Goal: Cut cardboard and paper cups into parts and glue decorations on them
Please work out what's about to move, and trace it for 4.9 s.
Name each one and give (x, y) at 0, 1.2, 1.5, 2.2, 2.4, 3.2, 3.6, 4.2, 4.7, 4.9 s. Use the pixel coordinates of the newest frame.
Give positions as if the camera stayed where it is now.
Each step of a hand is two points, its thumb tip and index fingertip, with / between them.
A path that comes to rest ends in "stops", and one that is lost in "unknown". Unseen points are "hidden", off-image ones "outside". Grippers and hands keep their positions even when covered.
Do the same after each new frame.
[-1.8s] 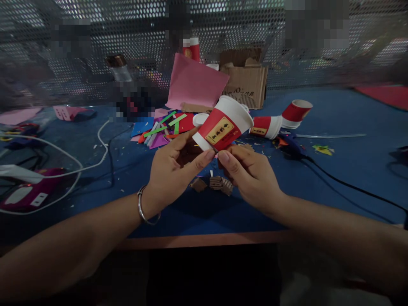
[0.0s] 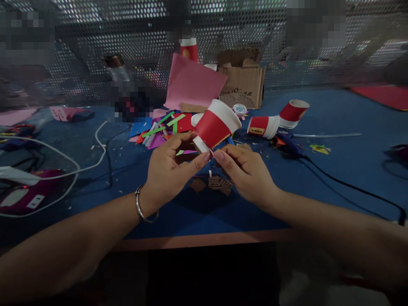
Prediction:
red paper cup body: (217, 125) (216, 141) (216, 140) (235, 118) (235, 115) (231, 117) stops
small thread snips: (215, 154) (245, 123) (237, 134) (263, 110) (256, 116) (217, 150) (217, 151) (215, 151) stops
left hand: (213, 157)/(200, 138) (214, 161)/(206, 137) (209, 153)/(198, 133) (212, 157)/(203, 138) (207, 152)/(199, 138) (210, 153)/(203, 130) (210, 153)/(202, 136) (216, 163)/(198, 136) (218, 163)/(193, 141) (213, 158)/(197, 139)
right hand: (213, 150)/(222, 171) (231, 127)/(242, 130) (225, 136)/(229, 133) (251, 105)/(252, 114) (237, 116)/(240, 125) (211, 160)/(220, 154) (211, 159)/(222, 157) (210, 157)/(220, 158) (209, 159)/(218, 161) (209, 160)/(219, 161)

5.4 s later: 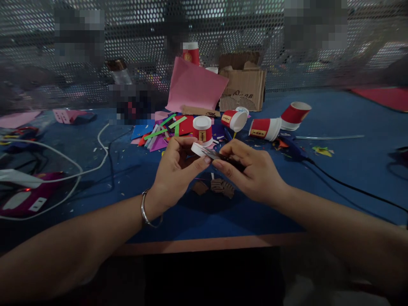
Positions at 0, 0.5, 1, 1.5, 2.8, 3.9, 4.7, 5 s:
white paper cup base: (200, 152) (201, 154) (201, 151) (202, 152) (203, 152) (204, 157) (219, 160) (221, 165)
small thread snips: (217, 157) (217, 157) (217, 157) (217, 156) (218, 156) (231, 134) (233, 144) (229, 150)
left hand: (213, 158)/(197, 144) (214, 159)/(200, 147) (214, 157)/(209, 146) (215, 158)/(210, 144) (216, 161)/(205, 141) (215, 168)/(203, 141) (223, 168)/(213, 142) (223, 157)/(227, 157)
right hand: (212, 163)/(222, 164) (212, 163)/(224, 164) (213, 162)/(224, 163) (213, 162)/(223, 165) (214, 160)/(223, 164) (227, 137)/(229, 145) (224, 150)/(227, 150) (222, 155)/(224, 152)

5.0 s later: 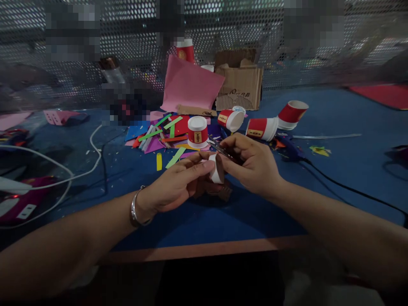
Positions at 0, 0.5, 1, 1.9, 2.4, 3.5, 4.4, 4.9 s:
white paper cup base: (216, 168) (195, 145) (198, 149) (197, 150) (199, 152) (204, 179) (202, 179) (201, 175)
small thread snips: (224, 152) (217, 153) (215, 159) (213, 160) (216, 157) (218, 165) (224, 162) (221, 157)
left hand: (217, 161)/(222, 160) (202, 158)/(198, 135) (203, 165)/(203, 138) (204, 165)/(202, 139) (203, 169)/(208, 142) (213, 172)/(213, 187) (215, 178)/(207, 182) (216, 176)/(207, 178)
right hand: (217, 158)/(219, 155) (211, 158)/(214, 159) (210, 163)/(216, 167) (208, 163)/(217, 170) (209, 163)/(219, 168) (214, 171)/(215, 170) (206, 172)/(217, 173) (207, 168)/(219, 170)

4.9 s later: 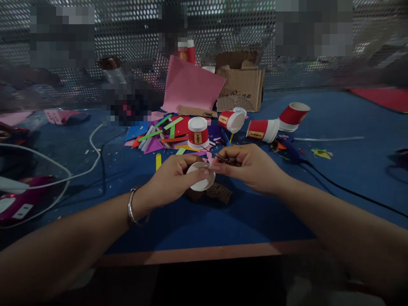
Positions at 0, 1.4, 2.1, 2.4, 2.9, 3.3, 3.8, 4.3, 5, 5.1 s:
white paper cup base: (200, 177) (201, 186) (197, 176) (195, 176) (196, 176) (195, 173) (193, 165) (197, 170) (193, 171) (194, 171)
small thread snips: (221, 158) (222, 161) (223, 155) (221, 157) (220, 155) (219, 153) (267, 125) (252, 128) stops
left hand: (215, 178)/(207, 180) (222, 185)/(211, 187) (218, 166)/(202, 178) (218, 167)/(201, 179) (217, 164)/(203, 178) (214, 160)/(205, 165) (208, 150)/(200, 159) (216, 156)/(204, 164) (214, 158)/(202, 166) (215, 158)/(202, 166)
right hand: (206, 170)/(218, 171) (212, 186)/(225, 179) (212, 173)/(221, 175) (210, 176)/(217, 173) (209, 174)/(219, 174) (208, 169)/(218, 171) (267, 98)/(253, 128) (260, 102)/(240, 133) (255, 105)/(236, 134) (258, 103)/(239, 133)

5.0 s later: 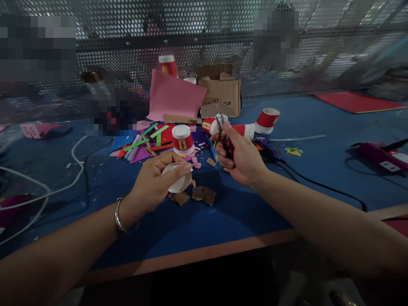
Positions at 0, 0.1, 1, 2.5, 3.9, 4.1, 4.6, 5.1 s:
white paper cup base: (177, 177) (177, 177) (174, 172) (173, 174) (183, 167) stops
small thread snips: (225, 136) (227, 136) (241, 128) (211, 143) (201, 156) (200, 156) (199, 157) (205, 154)
left hand: (195, 163)/(186, 172) (196, 163)/(186, 172) (189, 156)/(183, 166) (189, 158)/(180, 168) (192, 161)/(187, 159) (191, 160)/(188, 159) (187, 158)/(186, 158) (192, 167)/(191, 162)
right hand: (226, 114)/(215, 140) (229, 113)/(217, 139) (248, 102)/(229, 129) (203, 139)/(207, 154) (190, 161)/(201, 168) (191, 161)/(201, 168) (191, 164)/(203, 169) (191, 159)/(203, 164)

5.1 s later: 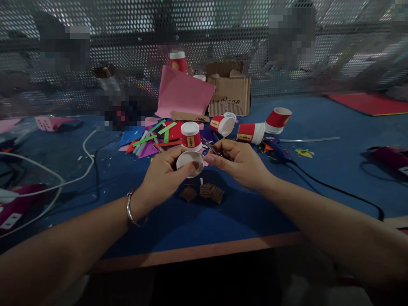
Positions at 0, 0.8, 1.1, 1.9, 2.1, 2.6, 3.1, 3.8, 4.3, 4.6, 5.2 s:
white paper cup base: (190, 164) (195, 174) (193, 165) (188, 158) (188, 158) (186, 157) (181, 156) (183, 160) (180, 158) (182, 157) (183, 159)
small thread snips: (215, 151) (215, 155) (212, 153) (207, 155) (207, 155) (214, 151) (207, 156) (209, 157) (211, 158) (210, 156) (209, 154)
left hand: (201, 163)/(199, 159) (213, 175)/(203, 178) (205, 164)/(201, 162) (200, 156)/(195, 152) (200, 155)/(197, 152) (196, 152)/(192, 150) (193, 156)/(184, 159) (202, 160)/(190, 157) (185, 140)/(192, 152) (188, 146)/(192, 151) (190, 150)/(193, 154)
right hand: (201, 155)/(212, 161) (202, 168)/(209, 167) (199, 157)/(206, 162) (201, 159)/(209, 166) (201, 160)/(207, 166) (205, 156)/(211, 163) (202, 160)/(214, 170) (204, 161)/(212, 171) (204, 160)/(213, 172) (205, 158)/(211, 169) (204, 158)/(209, 166)

